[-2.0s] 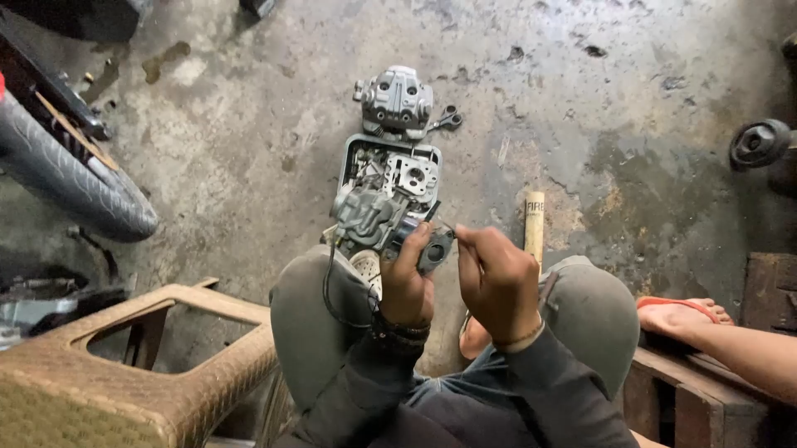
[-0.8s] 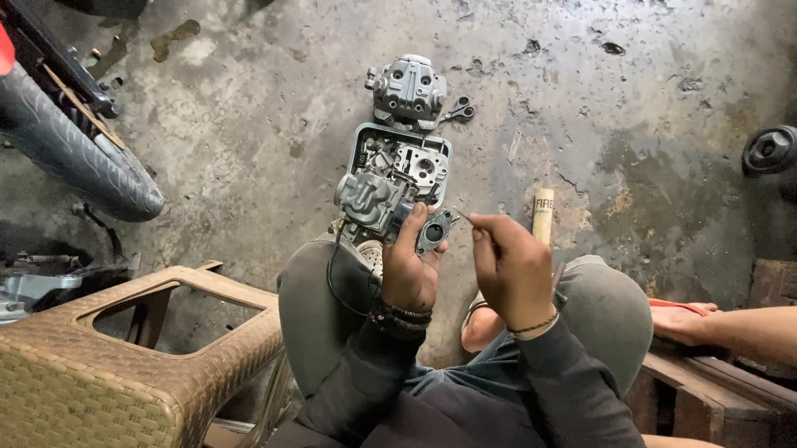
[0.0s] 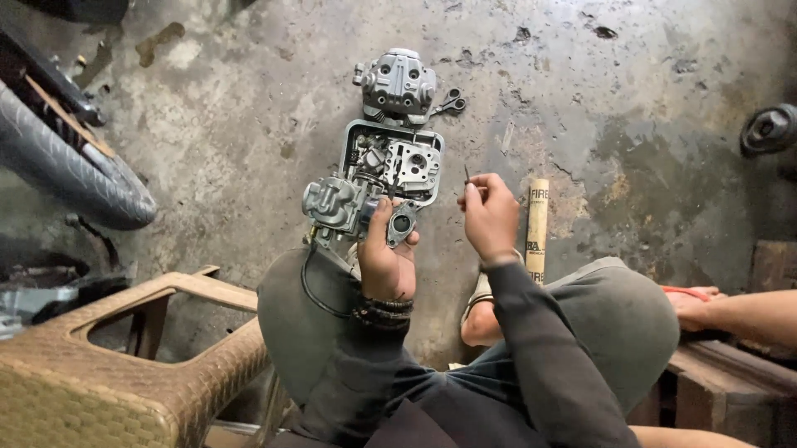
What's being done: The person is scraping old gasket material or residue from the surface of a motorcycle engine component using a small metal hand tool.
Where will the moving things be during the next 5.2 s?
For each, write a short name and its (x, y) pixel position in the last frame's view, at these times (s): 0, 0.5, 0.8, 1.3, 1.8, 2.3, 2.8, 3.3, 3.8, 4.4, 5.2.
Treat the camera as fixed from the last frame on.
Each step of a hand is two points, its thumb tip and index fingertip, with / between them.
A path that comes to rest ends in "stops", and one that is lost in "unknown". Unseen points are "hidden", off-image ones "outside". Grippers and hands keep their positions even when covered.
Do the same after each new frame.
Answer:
grey metal carburetor with intake flange and cable: (350, 210) (361, 244) (340, 281) (348, 299) (372, 235) (331, 156) (325, 169) (351, 172) (350, 183) (358, 178) (363, 179)
thin metal pick: (468, 178) (472, 199) hidden hidden hidden hidden hidden hidden hidden hidden hidden
flat cutter blade with a hole: (507, 137) (507, 137) (507, 137) (500, 112) (477, 85) (417, 150) (393, 173) (418, 178) (417, 171) (410, 191) (414, 183)
left hand: (386, 202)/(394, 205) (389, 238)/(394, 234) (372, 281)/(385, 278) (383, 304)/(386, 297) (405, 237)/(410, 239) (376, 159)/(381, 165) (371, 165)/(379, 164) (398, 174)/(401, 168) (397, 187)/(399, 182) (398, 186)/(402, 185) (406, 190)/(408, 187)
right hand: (470, 187)/(466, 185) (470, 204)/(467, 208) (482, 166)/(479, 169) (492, 131)/(499, 138) (474, 111)/(477, 107) (454, 199)/(458, 181) (442, 199)/(435, 207) (434, 198)/(447, 214) (433, 208)/(460, 216) (431, 213)/(466, 205) (435, 225)/(472, 216)

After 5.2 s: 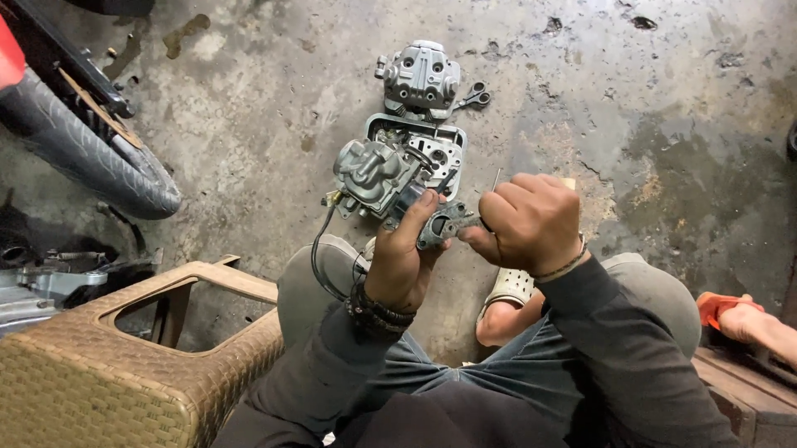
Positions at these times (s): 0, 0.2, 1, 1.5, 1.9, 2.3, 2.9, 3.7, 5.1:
flat cutter blade with a hole: (462, 225) (500, 169) (511, 155) (460, 227) (473, 219) (453, 212) (447, 217) (486, 163) (449, 228)
left hand: (433, 197)/(434, 193) (430, 199)/(431, 193) (422, 208)/(424, 201) (429, 197)/(433, 189) (420, 195)/(427, 190) (418, 194)/(424, 187) (417, 192)/(424, 189) (419, 197)/(423, 190) (423, 199)/(429, 195)
right hand: (462, 236)/(502, 226) (504, 182)/(538, 189) (513, 161)/(534, 185) (465, 240)/(497, 239) (473, 238)/(500, 238) (456, 222)/(489, 219) (454, 229)/(485, 232) (495, 156)/(516, 180) (453, 242)/(487, 241)

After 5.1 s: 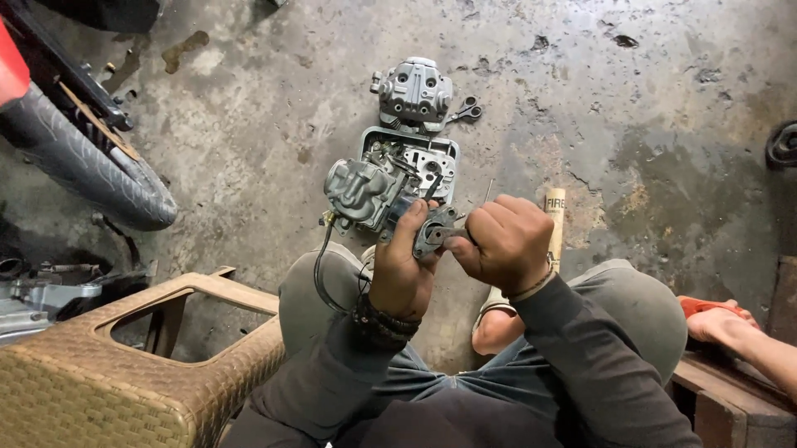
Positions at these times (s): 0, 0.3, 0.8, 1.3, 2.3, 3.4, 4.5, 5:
flat cutter blade with a hole: (446, 234) (486, 201) (450, 225) (479, 203) (497, 185) (450, 230) (495, 194) (467, 205)
right hand: (450, 247)/(482, 246) (498, 201)/(514, 222) (453, 233)/(485, 234) (487, 205)/(501, 220) (500, 184)/(519, 210) (456, 238)/(482, 246) (506, 200)/(523, 216) (482, 202)/(503, 224)

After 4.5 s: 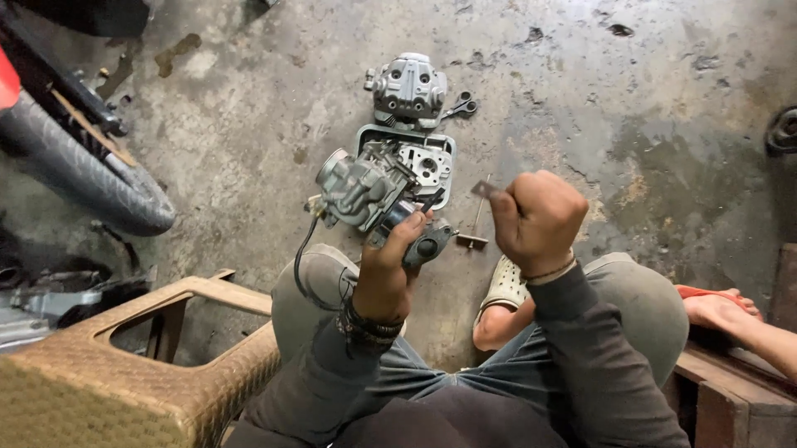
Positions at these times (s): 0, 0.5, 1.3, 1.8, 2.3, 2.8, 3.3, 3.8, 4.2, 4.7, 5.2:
flat cutter blade with a hole: (487, 192) (460, 203) (480, 192) (458, 209) (458, 215) (462, 210) (457, 213) (454, 215) (451, 212) (456, 208) (451, 215)
left hand: (415, 213)/(418, 206) (411, 210)/(416, 203) (400, 202)/(416, 204) (404, 195)/(417, 196) (404, 195)/(413, 197) (403, 195)/(414, 197) (404, 194)/(414, 198) (402, 199)/(410, 204) (402, 201)/(411, 201) (404, 202)/(415, 202) (401, 197)/(408, 194)
right hand: (497, 197)/(517, 213) (474, 199)/(496, 221) (489, 204)/(490, 196) (469, 210)/(461, 225) (473, 213)/(469, 232) (476, 211)/(472, 229) (470, 216)/(467, 234) (464, 219)/(460, 235) (463, 217)/(455, 233) (466, 213)/(457, 227) (459, 223)/(453, 234)

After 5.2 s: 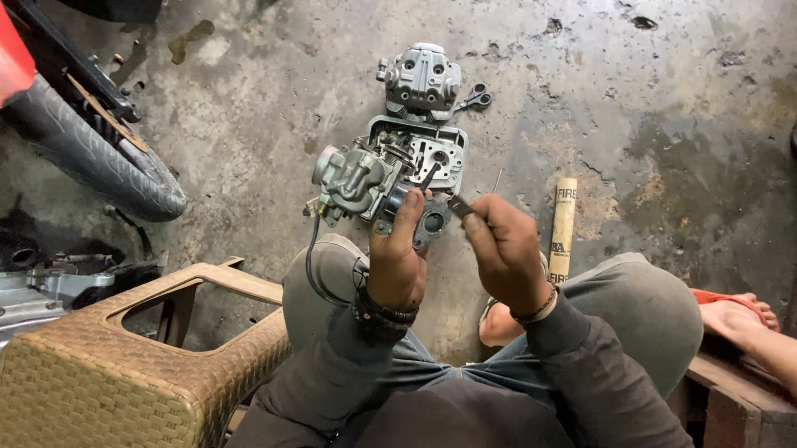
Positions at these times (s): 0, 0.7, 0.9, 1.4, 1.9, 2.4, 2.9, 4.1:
grey metal carburetor with intake flange and cable: (370, 189) (370, 181) (362, 186) (413, 254) (385, 258) (371, 188) (379, 183) (362, 182)
flat cutter blade with a hole: (462, 209) (461, 216) (505, 186) (558, 170) (545, 171) (483, 222) (461, 225) (450, 217)
left hand: (412, 190)/(419, 186) (418, 195)/(420, 190) (428, 204)/(414, 186) (427, 210)/(416, 189) (408, 260)/(405, 242) (409, 207)/(427, 202) (410, 200)/(422, 198) (406, 191)/(410, 188)
right hand: (471, 217)/(464, 228) (468, 216)/(468, 231) (512, 195)/(503, 208) (567, 180)/(548, 192) (555, 180)/(537, 194) (491, 220)/(492, 237) (469, 228)/(471, 243) (461, 221)/(461, 234)

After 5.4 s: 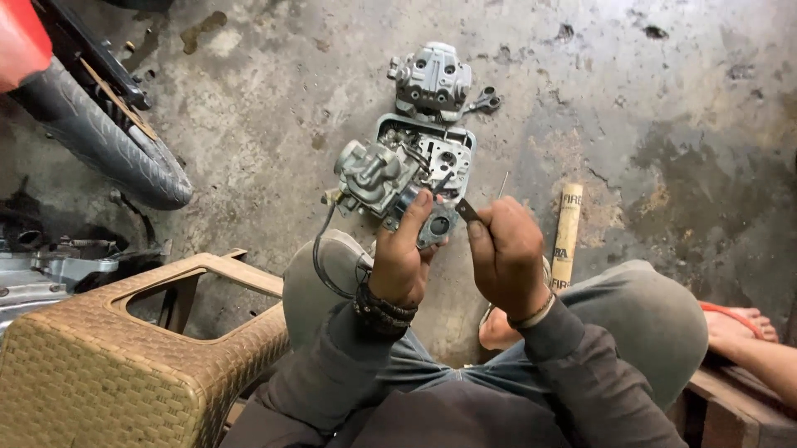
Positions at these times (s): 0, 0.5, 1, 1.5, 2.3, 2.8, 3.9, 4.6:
grey metal carburetor with intake flange and cable: (389, 184) (383, 185) (381, 185) (381, 187) (390, 187) (390, 186) (376, 196) (376, 197)
flat cutter blade with a hole: (468, 213) (461, 213) (464, 215) (476, 209) (497, 191) (470, 209) stops
right hand: (477, 217)/(476, 233) (474, 217)/(468, 232) (473, 218)/(472, 227) (481, 210)/(482, 224) (504, 196)/(499, 209) (480, 214)/(477, 227) (477, 215)/(468, 231) (478, 213)/(467, 228)

